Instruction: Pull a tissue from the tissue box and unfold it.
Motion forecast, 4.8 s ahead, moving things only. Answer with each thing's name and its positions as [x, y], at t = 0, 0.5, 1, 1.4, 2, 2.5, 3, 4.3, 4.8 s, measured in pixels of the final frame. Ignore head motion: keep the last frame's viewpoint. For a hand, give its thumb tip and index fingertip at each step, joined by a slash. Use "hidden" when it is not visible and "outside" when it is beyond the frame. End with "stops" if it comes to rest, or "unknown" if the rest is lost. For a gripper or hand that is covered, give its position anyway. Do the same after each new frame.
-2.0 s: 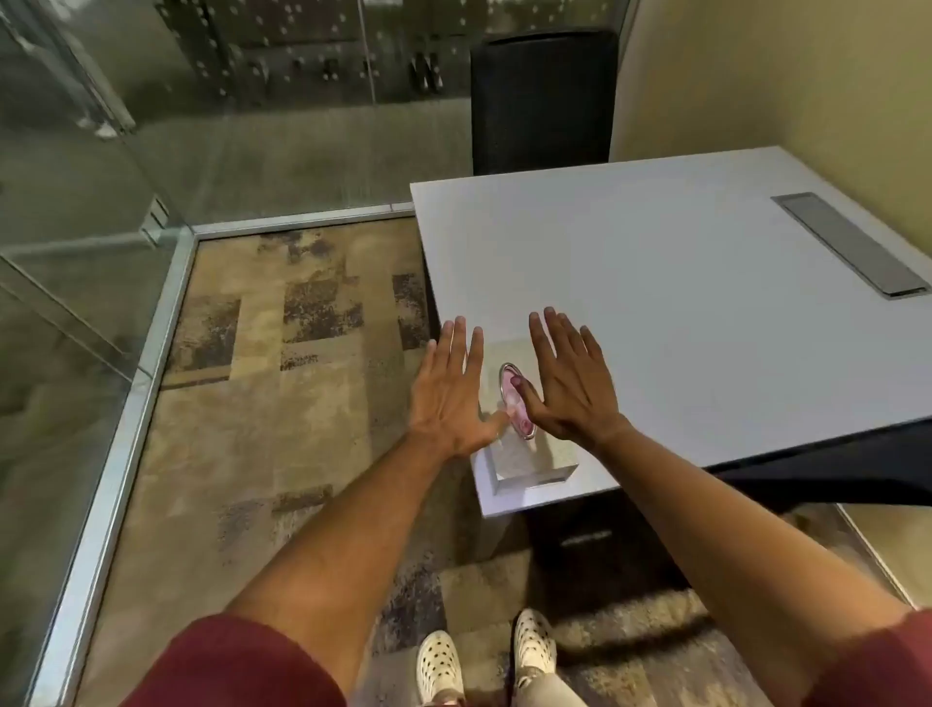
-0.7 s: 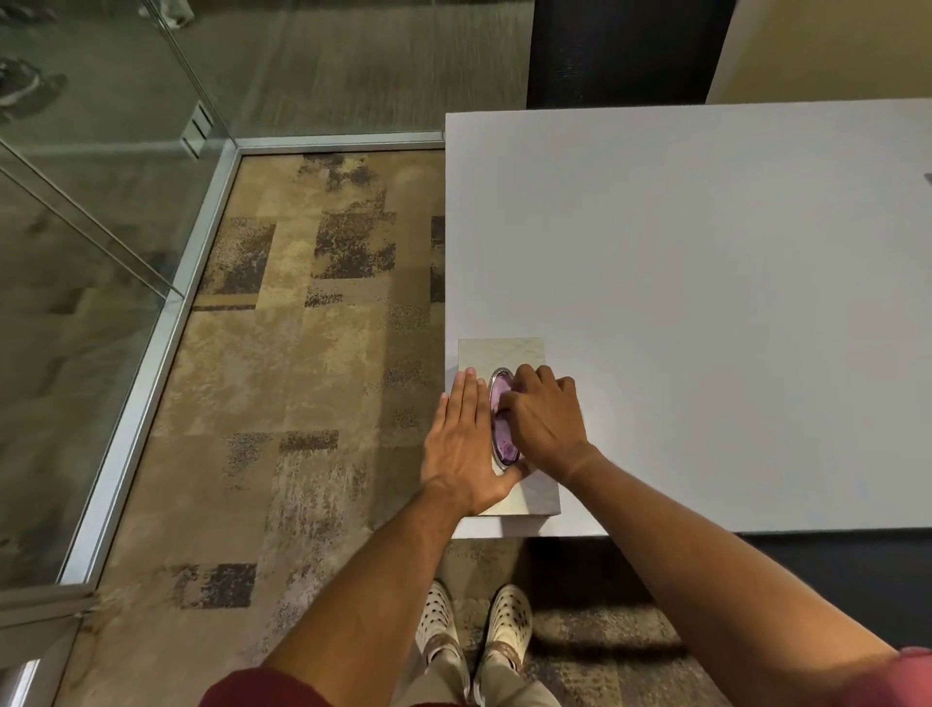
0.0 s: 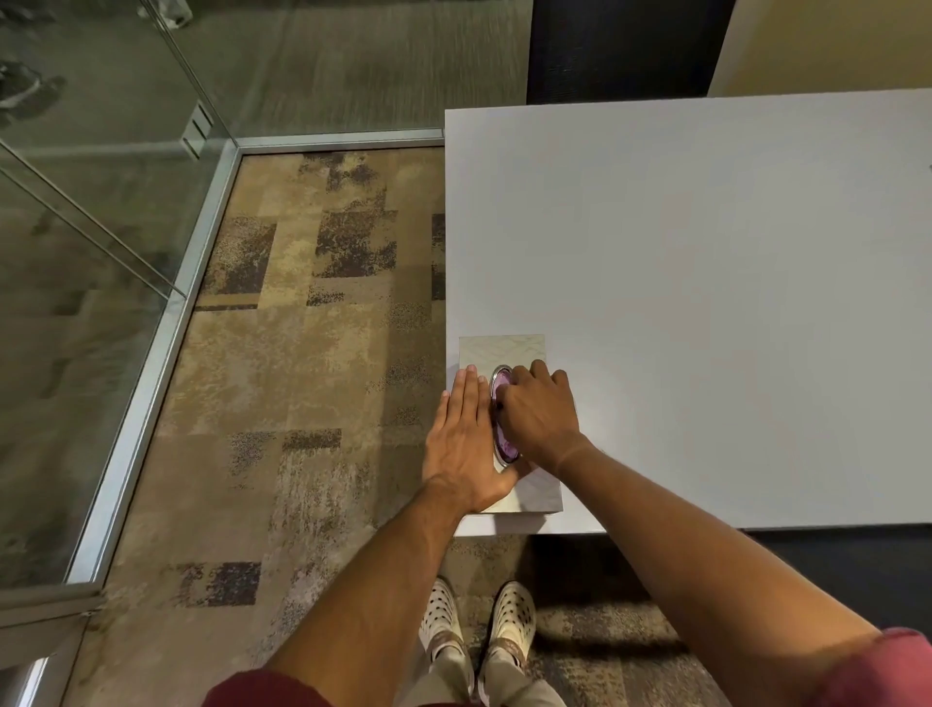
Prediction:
white tissue: hidden hidden hidden [505, 377] [531, 314] [527, 275] [514, 277] [555, 246] [544, 250]
left hand: [539, 456]/[482, 371] [543, 454]/[482, 373] [545, 454]/[483, 373] [543, 456]/[484, 375] [496, 332]/[494, 320] [512, 228]/[518, 230] [527, 235]/[527, 235] [481, 244]/[468, 222] [504, 215]/[505, 213]
right hand: [495, 407]/[508, 395] [499, 394]/[508, 390] [509, 386]/[513, 379] [526, 354]/[528, 352] [559, 297]/[553, 301] [550, 249]/[541, 243] [545, 225]/[522, 236] [591, 185]/[564, 196] [586, 165]/[561, 173]

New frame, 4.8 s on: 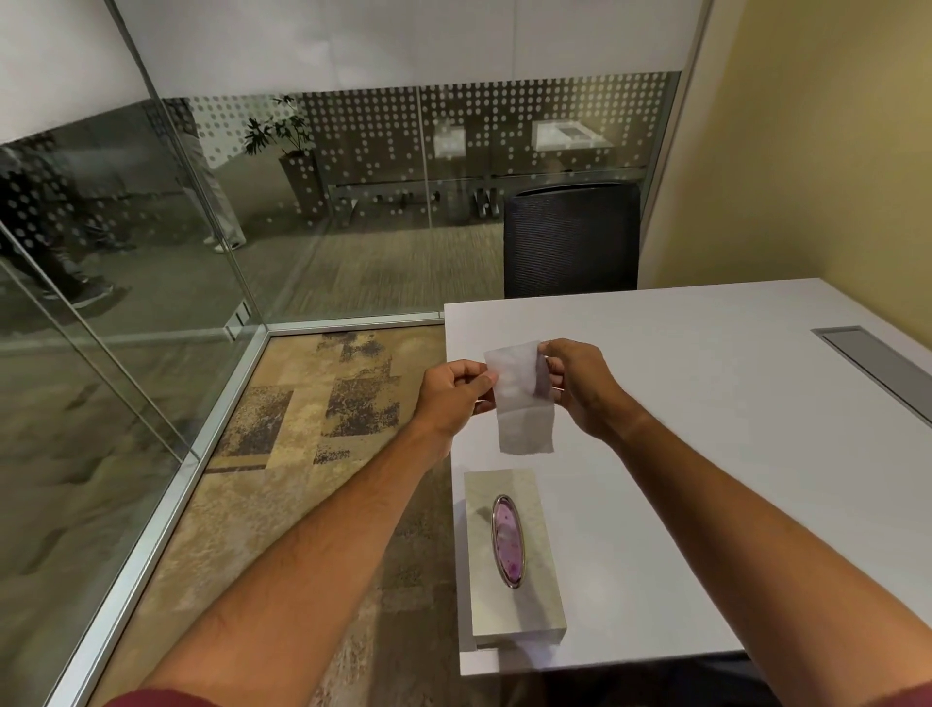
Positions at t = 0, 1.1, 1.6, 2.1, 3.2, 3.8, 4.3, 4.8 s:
white tissue: [521, 398] [501, 395] [497, 383] [498, 382] [522, 393] [505, 391] [495, 400] [498, 392]
left hand: [494, 377]/[494, 376] [474, 371]/[473, 371] [461, 361]/[461, 365] [459, 356]/[467, 358] [472, 388]/[468, 369] [477, 377]/[476, 362] [481, 368]/[490, 362] [468, 366]/[461, 365]
right hand: [541, 346]/[527, 351] [516, 364]/[508, 368] [535, 358]/[525, 360] [542, 355]/[537, 353] [540, 344]/[528, 347] [546, 369]/[534, 362] [522, 365]/[521, 376] [541, 373]/[534, 372]

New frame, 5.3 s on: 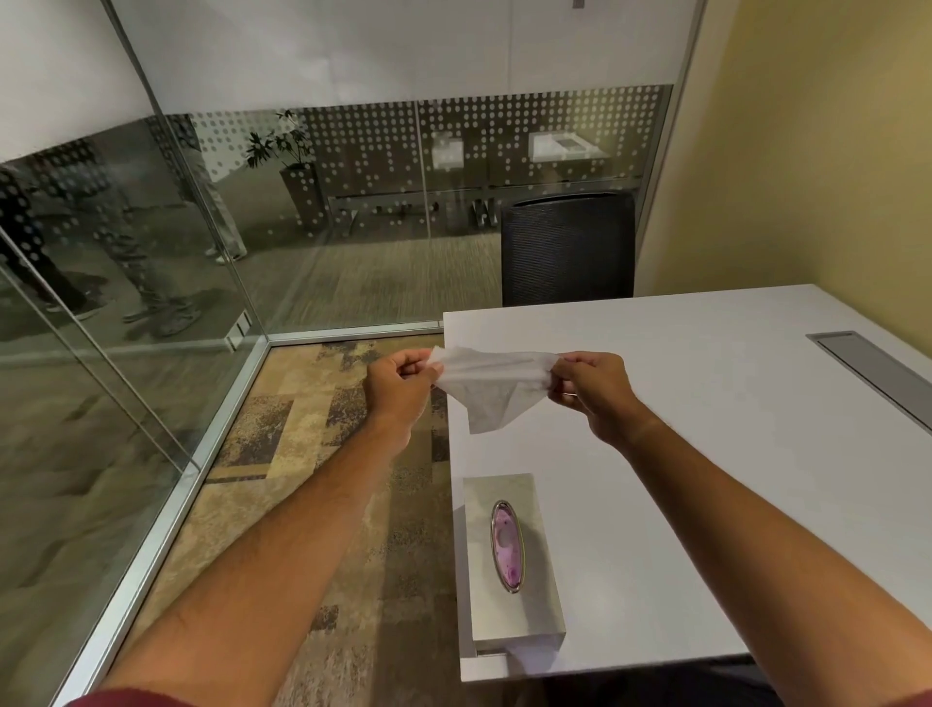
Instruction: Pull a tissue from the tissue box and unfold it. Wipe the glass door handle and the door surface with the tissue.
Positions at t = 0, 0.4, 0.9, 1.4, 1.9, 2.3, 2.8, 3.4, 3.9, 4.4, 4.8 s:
white tissue: [492, 383] [493, 376] [493, 385] [490, 387] [494, 411] [496, 409] [504, 402] [493, 417] [318, 477] outside outside
left hand: [437, 369]/[428, 355] [440, 359]/[440, 365] [439, 375]/[437, 366] [430, 369]/[423, 357] [438, 373]/[424, 367] [456, 400]/[448, 388] [457, 388]/[458, 391] [416, 415]/[400, 391] [266, 491]/[178, 416] outside unknown
right hand: [555, 373]/[544, 372] [551, 368]/[536, 367] [538, 376]/[534, 375] [543, 371]/[537, 375] [541, 367]/[548, 347] [534, 393]/[531, 375] [545, 376]/[542, 383] [487, 390]/[479, 379] [339, 451]/[310, 435] outside unknown

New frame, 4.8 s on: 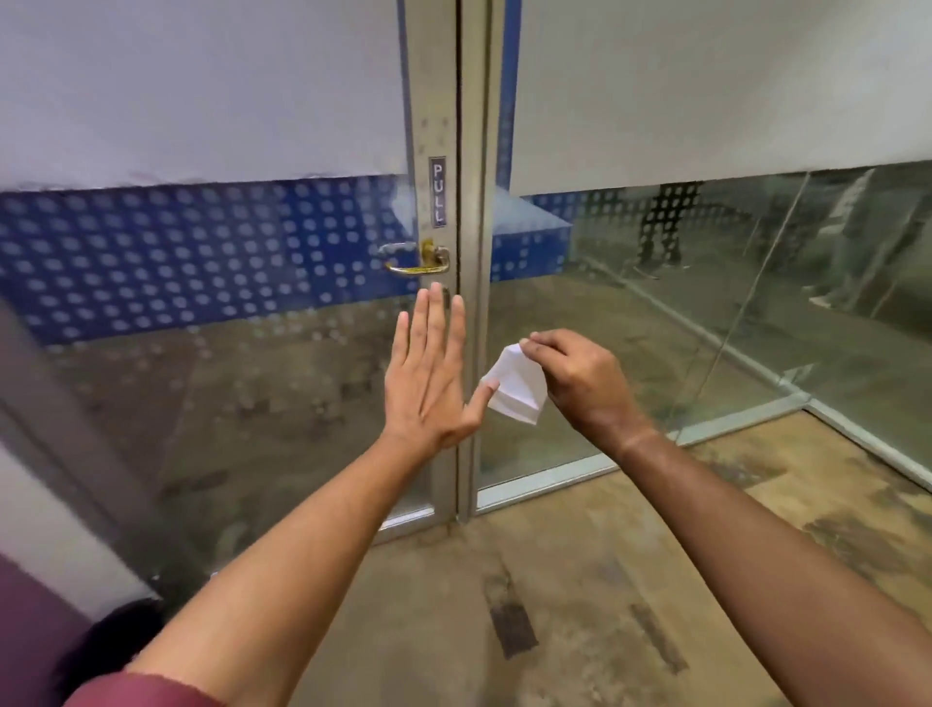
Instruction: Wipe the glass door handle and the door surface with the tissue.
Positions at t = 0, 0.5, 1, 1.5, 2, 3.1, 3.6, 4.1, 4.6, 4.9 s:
white tissue: [515, 385] [428, 302] [404, 275] [394, 282] [405, 269] [399, 271] [443, 257] [445, 265] [456, 250] [442, 249]
left hand: [494, 372]/[448, 296] [405, 309]/[365, 256] [378, 279]/[349, 232] [370, 267]/[354, 217] [370, 257]/[360, 212] [373, 253]/[365, 212] stops
right hand: [544, 364]/[533, 344] [442, 293]/[437, 272] [417, 254]/[404, 243] [396, 261]/[394, 257] [399, 290]/[394, 263] [413, 273]/[405, 264] [447, 266]/[438, 262] [452, 283]/[447, 258] [462, 252]/[459, 240] [449, 254]/[446, 249]

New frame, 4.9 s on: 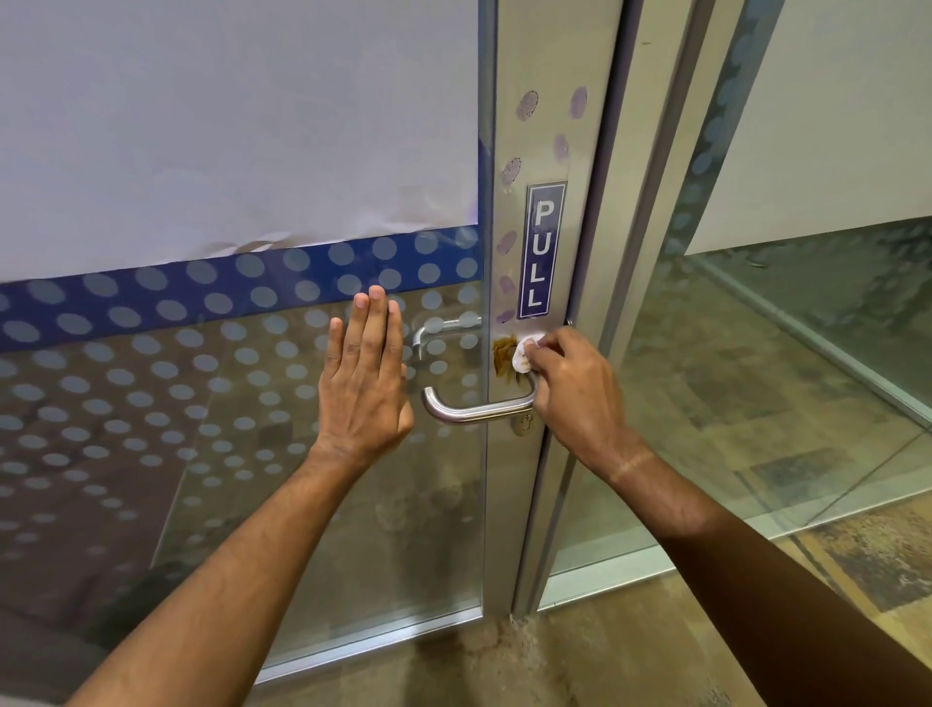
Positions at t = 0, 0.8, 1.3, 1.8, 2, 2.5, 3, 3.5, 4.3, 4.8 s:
white tissue: [526, 354] [518, 355] [503, 344] [501, 356] [547, 365] [563, 416] [507, 387] [498, 373] [496, 387] [503, 387]
left hand: [391, 372]/[382, 292] [395, 370]/[385, 293] [400, 371]/[390, 294] [395, 373]/[382, 293] [398, 369]/[383, 293] [417, 371]/[404, 304] [421, 374]/[412, 305] [429, 376]/[410, 307] [432, 371]/[411, 309] [434, 370]/[411, 309]
right hand: [541, 368]/[534, 353] [532, 359]/[518, 348] [512, 365]/[509, 343] [511, 360]/[498, 354] [559, 358]/[551, 344] [562, 416]/[562, 397] [500, 430]/[491, 417] [462, 422]/[494, 365] [498, 426]/[492, 391] [482, 431]/[496, 385]

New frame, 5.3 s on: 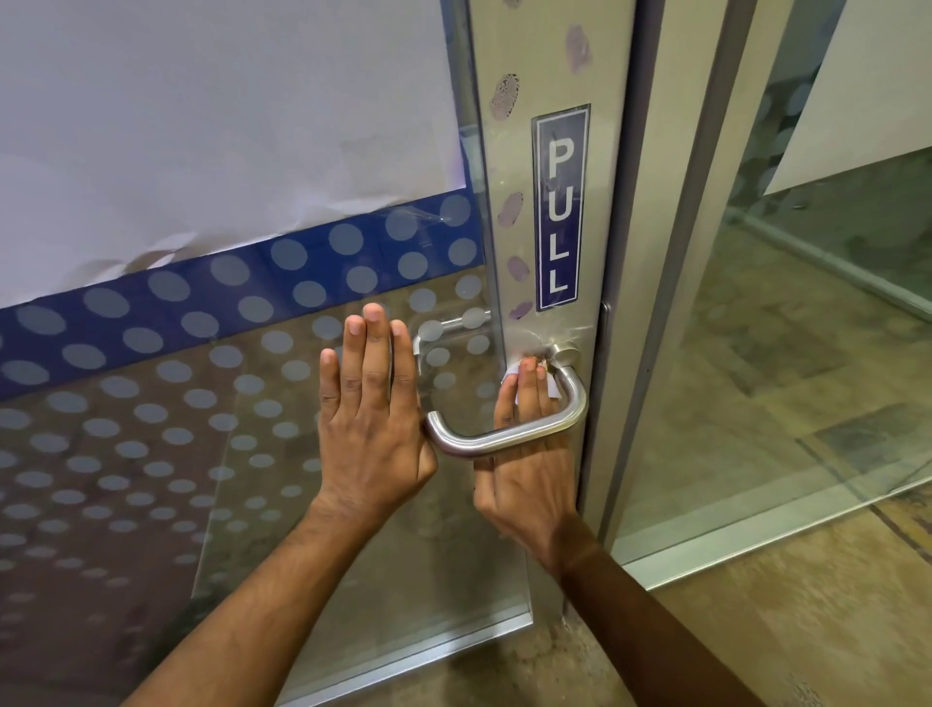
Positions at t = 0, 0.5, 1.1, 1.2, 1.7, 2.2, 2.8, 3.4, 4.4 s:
white tissue: [530, 375] [530, 396] [536, 405] [535, 401] [522, 386] [520, 369] [604, 379] [546, 371] [538, 406]
right hand: [484, 435]/[516, 364] [525, 449]/[522, 389] [546, 436]/[541, 433] [539, 427]/[542, 414] [493, 455]/[520, 400] [505, 422]/[518, 380] [612, 383]/[624, 351] [545, 369]/[542, 351] [549, 406]/[557, 395]

